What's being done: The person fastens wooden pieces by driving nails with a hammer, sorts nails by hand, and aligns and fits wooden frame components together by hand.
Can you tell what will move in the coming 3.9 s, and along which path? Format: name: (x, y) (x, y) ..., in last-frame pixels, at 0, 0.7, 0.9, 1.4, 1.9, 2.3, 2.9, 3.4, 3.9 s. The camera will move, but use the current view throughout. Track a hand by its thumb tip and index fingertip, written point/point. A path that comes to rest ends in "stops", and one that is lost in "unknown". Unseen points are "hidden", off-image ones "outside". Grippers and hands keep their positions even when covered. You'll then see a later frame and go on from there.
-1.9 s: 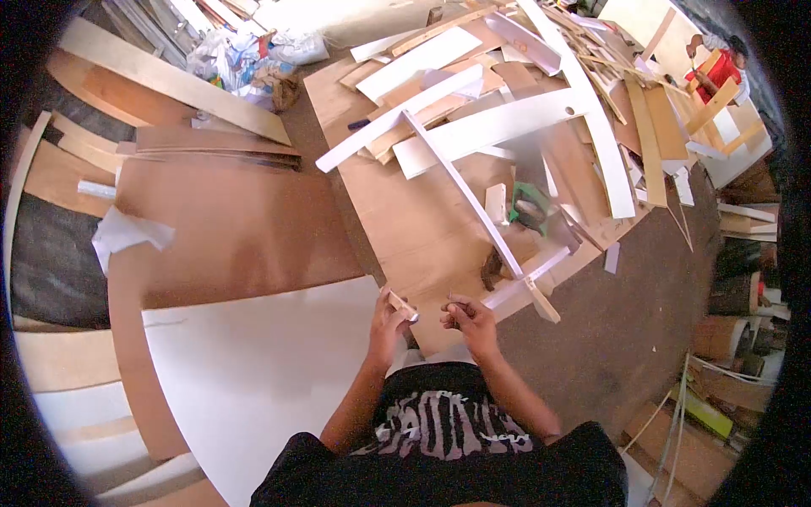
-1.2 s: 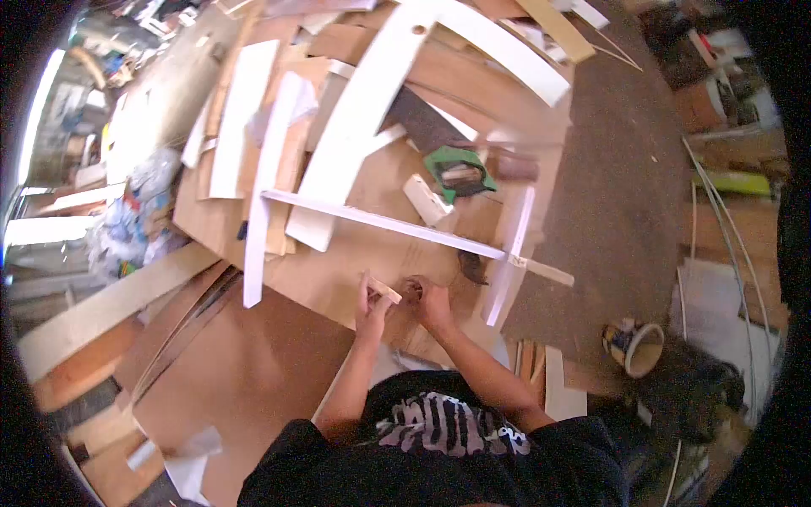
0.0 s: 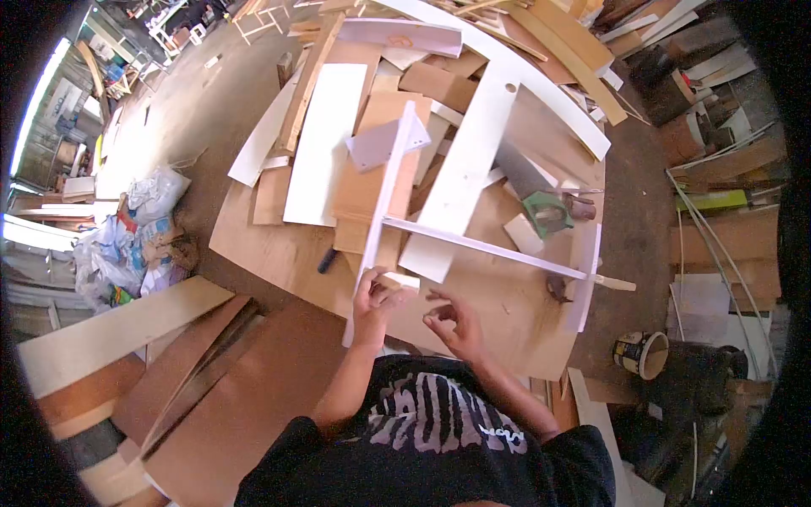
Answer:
small angled wooden block: (400, 281) (349, 212) (349, 213) (341, 185) (348, 181) (376, 185) (634, 225) (727, 242) (579, 265)
white H-shaped wooden frame: (488, 248) (488, 248) (493, 255) (498, 247) (529, 237) (573, 238) (636, 273) (671, 278) (676, 295)
left hand: (404, 294)/(388, 272) (343, 213)/(341, 205) (349, 213)/(337, 200) (334, 185)/(333, 175) (339, 182)/(342, 164) (361, 183)/(366, 157) (618, 215)/(616, 172) (728, 241)/(723, 207) (587, 276)/(580, 263)
right hand: (427, 320)/(433, 291) (378, 244)/(394, 234) (366, 264)/(384, 249) (372, 250)/(396, 230) (400, 252)/(438, 229) (455, 280)/(512, 243) (705, 386)/(705, 314) (744, 386)/(753, 338) (747, 393)/(753, 347)

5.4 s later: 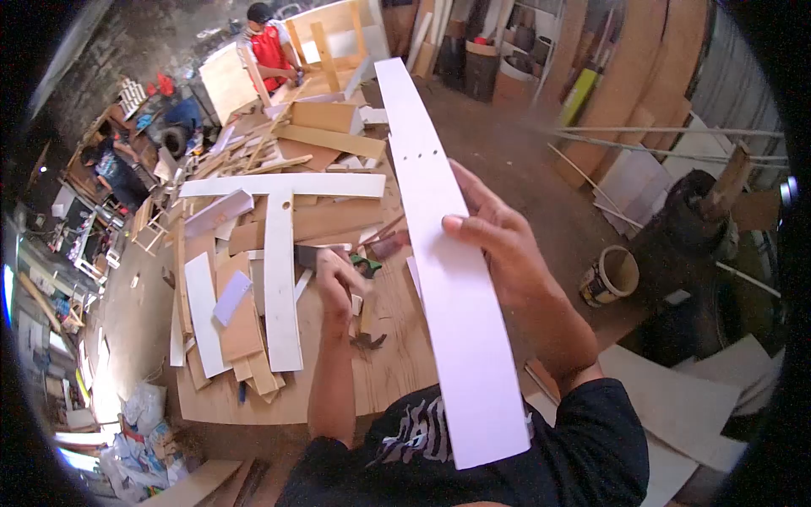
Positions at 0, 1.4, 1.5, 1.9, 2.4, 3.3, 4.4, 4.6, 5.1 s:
small angled wooden block: (336, 257) (388, 141) (386, 143) (367, 152) (364, 148) (417, 129) (434, 128) (434, 129) (444, 127)
white H-shaped wooden frame: (431, 215) (424, 212) (421, 214) (405, 220) (404, 220) (453, 200) (464, 197) (464, 200) (476, 201)
left hand: (333, 260)/(339, 252) (393, 158)/(366, 124) (393, 161)/(367, 127) (375, 174)/(355, 137) (375, 182)/(364, 160) (428, 158)/(415, 140) (442, 157)/(423, 133) (443, 160)/(425, 135) (452, 156)/(432, 127)
right hand: (447, 222)/(447, 169) (449, 160)/(446, 130) (436, 159)/(434, 132) (411, 168)/(410, 144) (406, 165)/(404, 138) (467, 150)/(464, 134) (479, 146)/(478, 130) (481, 150)/(481, 135) (492, 149)/(490, 133)

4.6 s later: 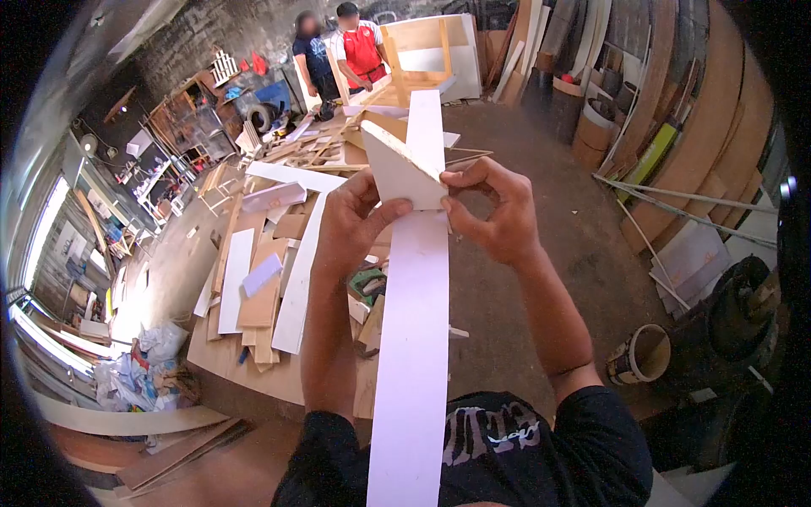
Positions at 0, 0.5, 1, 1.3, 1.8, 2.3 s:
small angled wooden block: (402, 171) (407, 171) (389, 172) (375, 169) (370, 173) (380, 172)
white H-shaped wooden frame: (419, 247) (427, 250) (407, 251) (395, 248) (390, 247) (397, 250)
left hand: (406, 204)/(399, 175) (413, 201)/(403, 168) (396, 203)/(382, 168) (381, 200)/(373, 166) (375, 195)/(362, 157) (375, 203)/(357, 153)
right hand: (447, 198)/(451, 183) (456, 199)/(457, 182) (438, 200)/(435, 170) (423, 199)/(423, 166) stops

